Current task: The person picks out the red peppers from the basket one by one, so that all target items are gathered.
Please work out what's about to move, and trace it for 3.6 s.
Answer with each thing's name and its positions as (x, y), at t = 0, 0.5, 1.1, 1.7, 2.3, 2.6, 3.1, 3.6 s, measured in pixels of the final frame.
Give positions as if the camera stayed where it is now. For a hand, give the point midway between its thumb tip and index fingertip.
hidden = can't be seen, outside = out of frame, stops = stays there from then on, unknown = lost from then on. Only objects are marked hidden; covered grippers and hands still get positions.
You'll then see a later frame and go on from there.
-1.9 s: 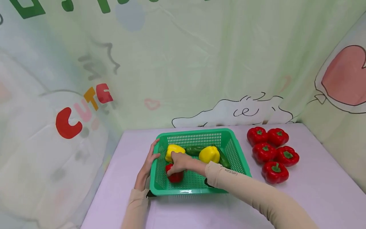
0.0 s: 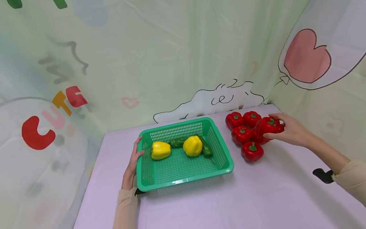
red bell pepper: (271, 128) (280, 146) (274, 152) (272, 150) (271, 152) (273, 157) stops
left hand: (152, 143) (152, 143) (152, 143) (152, 143) (151, 141) (146, 139) (143, 126) (157, 115)
right hand: (274, 127) (285, 144) (283, 147) (280, 146) (280, 144) (279, 135) (246, 113) (222, 106)

